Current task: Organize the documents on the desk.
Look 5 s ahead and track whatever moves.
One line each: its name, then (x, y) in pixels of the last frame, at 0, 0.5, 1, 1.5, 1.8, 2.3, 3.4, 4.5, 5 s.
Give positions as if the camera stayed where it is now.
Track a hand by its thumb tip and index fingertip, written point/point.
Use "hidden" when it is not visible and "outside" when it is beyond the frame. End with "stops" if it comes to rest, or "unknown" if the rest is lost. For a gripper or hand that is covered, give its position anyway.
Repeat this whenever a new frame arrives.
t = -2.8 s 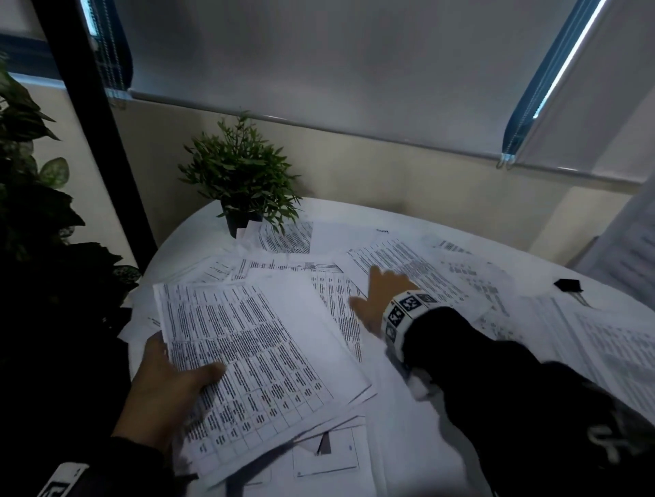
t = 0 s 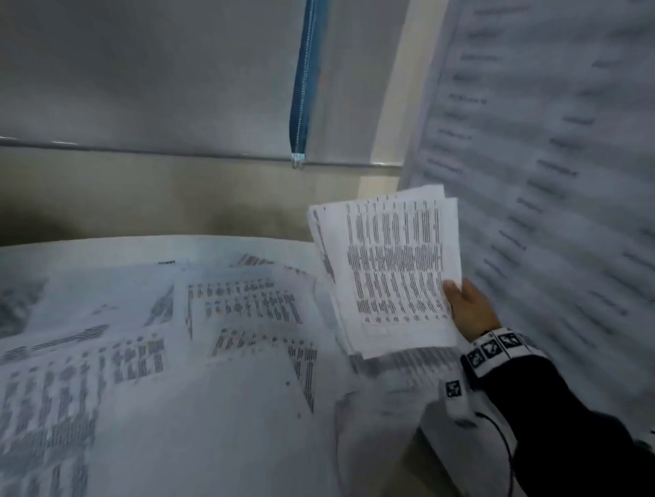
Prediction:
bundle of printed table sheets: (210, 430) (210, 430) (210, 430) (201, 397) outside outside outside hidden outside
printed table sheet: (268, 348) (268, 348) (268, 348) (268, 348) (268, 348) (271, 376) outside hidden hidden
printed table sheet: (56, 420) (56, 420) (56, 420) (56, 420) (56, 420) (56, 420) (79, 451) outside outside
printed table sheet: (246, 304) (246, 304) (246, 304) (246, 304) (246, 304) (246, 304) (246, 304) (246, 304) (234, 319)

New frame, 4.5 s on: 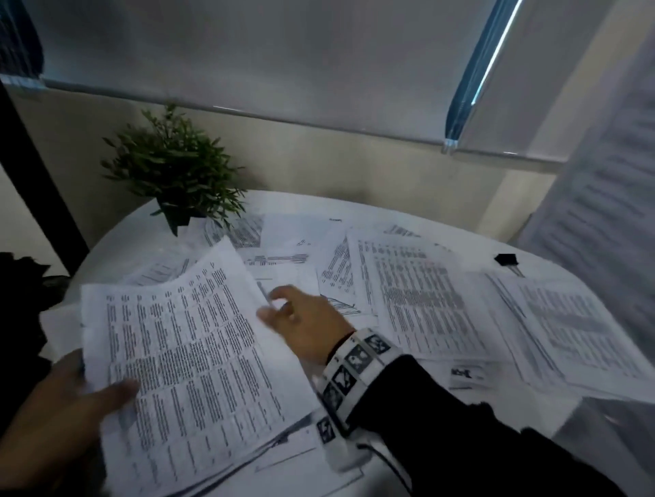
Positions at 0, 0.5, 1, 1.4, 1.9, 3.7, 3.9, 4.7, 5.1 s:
bundle of printed table sheets: hidden (203, 372) (206, 376) (232, 343) (229, 206) hidden hidden hidden (527, 312)
printed table sheet: (192, 371) (203, 369) (206, 373) hidden hidden hidden hidden hidden hidden
printed table sheet: (420, 297) (404, 269) (390, 246) (233, 346) hidden hidden hidden hidden hidden
bundle of papers with contents page: (287, 279) (287, 279) (287, 279) (287, 279) (287, 279) (287, 279) (287, 279) (182, 303) (158, 370)
printed table sheet: (336, 266) (336, 266) (336, 266) (336, 266) (336, 266) (336, 266) (336, 266) (336, 266) (360, 260)
right hand: (264, 304)/(276, 295) (343, 292)/(360, 294) (389, 265)/(396, 260) (166, 434)/(172, 358) (323, 262)/(334, 220) unknown

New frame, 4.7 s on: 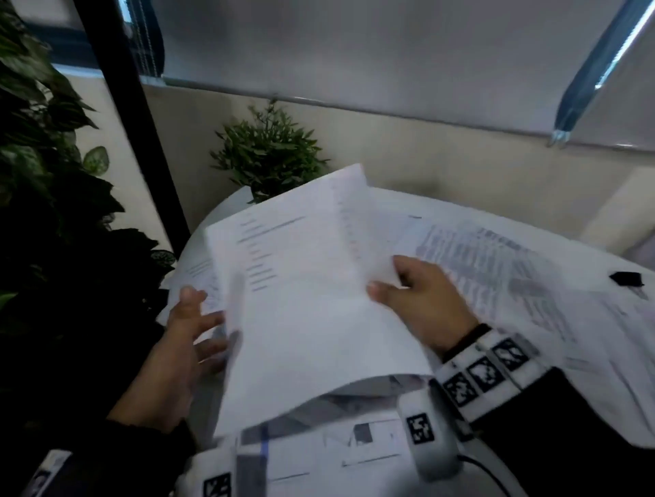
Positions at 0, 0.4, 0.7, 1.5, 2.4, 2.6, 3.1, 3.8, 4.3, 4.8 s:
bundle of papers with contents page: (307, 297) (268, 352) (265, 353) (260, 366) (252, 380) (257, 374) (248, 360) (253, 361) (251, 349) (239, 308)
printed table sheet: (455, 261) (452, 264) (460, 262) (269, 354) hidden hidden hidden hidden hidden hidden
table sheet marked TASK LIST: (261, 291) (261, 291) (261, 291) (337, 291) (256, 369) (261, 364) (249, 352) hidden hidden hidden
printed table sheet: hidden (408, 304) (408, 304) (408, 304) (377, 293) (380, 293) (303, 275) (258, 351) (257, 345) hidden
printed form sheets: (486, 367) (486, 367) (486, 367) (486, 367) (486, 367) (486, 367) (486, 367) (463, 351) (418, 242) (252, 311)
left hand: (199, 284)/(215, 288) (224, 343)/(226, 315) (216, 338)/(227, 327) (215, 343)/(183, 289) (217, 343)/(197, 311) (204, 337)/(154, 298) (211, 297)/(231, 302) (202, 351)/(164, 317) (200, 345)/(208, 321) (202, 307)/(145, 245)
right hand: (363, 286)/(360, 278) (402, 307)/(433, 271) (418, 281)/(417, 274) (356, 301)/(372, 286) (420, 342)/(384, 288) (433, 351)/(386, 296) (314, 334)/(294, 281) (468, 331)/(481, 283) (472, 197)/(470, 194) (299, 303)/(326, 259)

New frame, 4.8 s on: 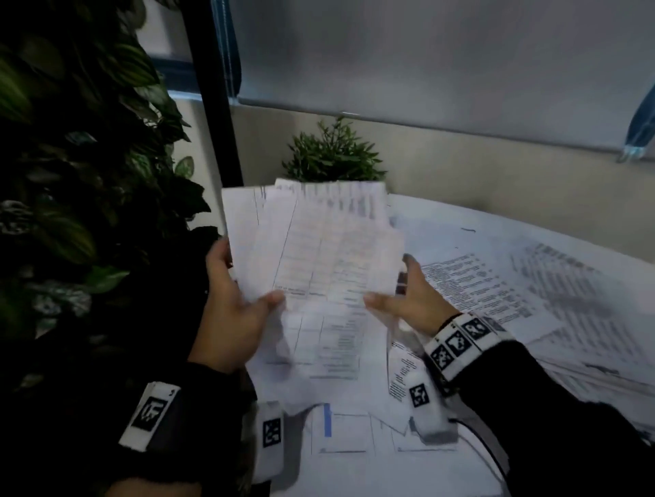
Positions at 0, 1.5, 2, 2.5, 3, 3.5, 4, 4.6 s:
bundle of papers with contents page: (317, 292) (375, 283) (376, 273) (371, 279) (584, 325) outside outside hidden
printed form sheets: (325, 297) (398, 280) (400, 269) (385, 278) outside outside hidden hidden
bundle of densely printed sheets: (476, 292) (476, 292) (476, 292) (476, 292) (476, 292) (476, 292) (476, 292) (495, 221)
left hand: (281, 291)/(243, 235) (311, 273)/(292, 238) (315, 265)/(298, 236) (326, 294)/(320, 271) unknown
right hand: (360, 297)/(384, 260) (443, 305)/(467, 268) (444, 299)/(460, 272) (427, 343)/(424, 314) unknown

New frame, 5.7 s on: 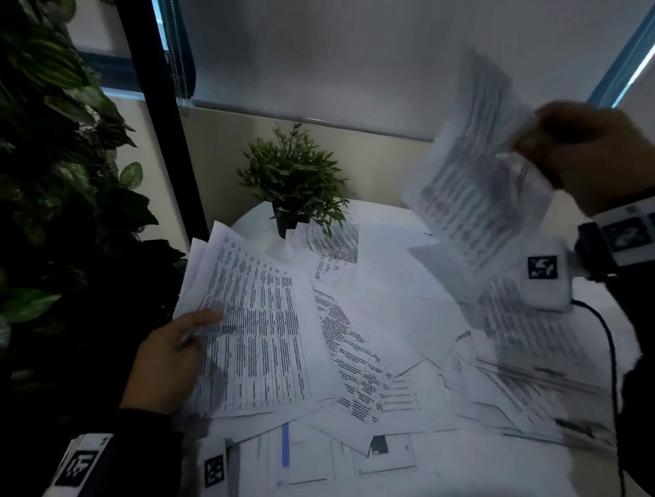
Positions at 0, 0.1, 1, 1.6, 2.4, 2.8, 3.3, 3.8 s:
bundle of densely printed sheets: (256, 328) (252, 322) (247, 334) (255, 331) (266, 339) (282, 335) (329, 341) (372, 265)
printed table sheet: (481, 179) (460, 188) (251, 330) (257, 328) (268, 334) (280, 329) hidden hidden
printed sheet marked ADMIN: (399, 264) (399, 264) (399, 264) (419, 268) (416, 277) (407, 212) (394, 180) (376, 135)
left hand: (191, 342)/(224, 319) (195, 340)/(228, 318) (195, 356)/(186, 305) (201, 345)/(180, 284) (212, 349)/(226, 314) (224, 361)/(245, 332) (278, 358)/(276, 334) (298, 306)/(268, 248)
right hand: (515, 140)/(508, 137) (460, 153)/(459, 140) (332, 320)/(361, 262) (362, 289)/(367, 254) (340, 290)/(342, 285) (432, 194)/(456, 150) (377, 384)/(386, 375) (430, 312)/(438, 275)

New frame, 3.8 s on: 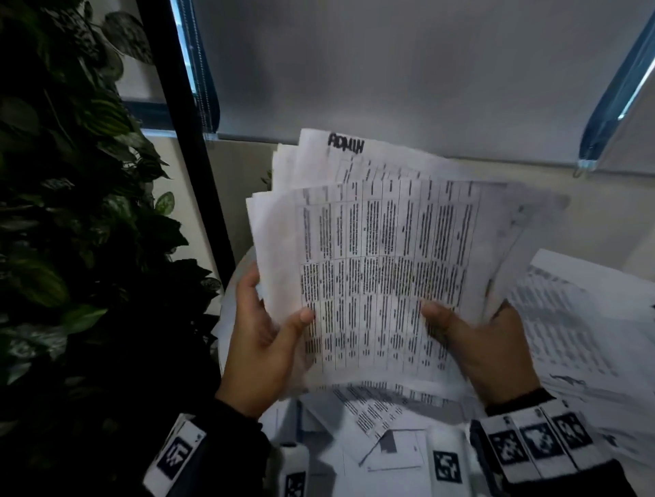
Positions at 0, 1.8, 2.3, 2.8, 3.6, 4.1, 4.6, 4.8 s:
bundle of densely printed sheets: (384, 277) outside outside outside hidden hidden hidden hidden
table sheets with handwritten label: (546, 326) (546, 326) (544, 315) (543, 306) (245, 324) (285, 304) (227, 336) (225, 331)
sheets with printed list: hidden hidden hidden hidden hidden hidden (358, 362) (381, 346)

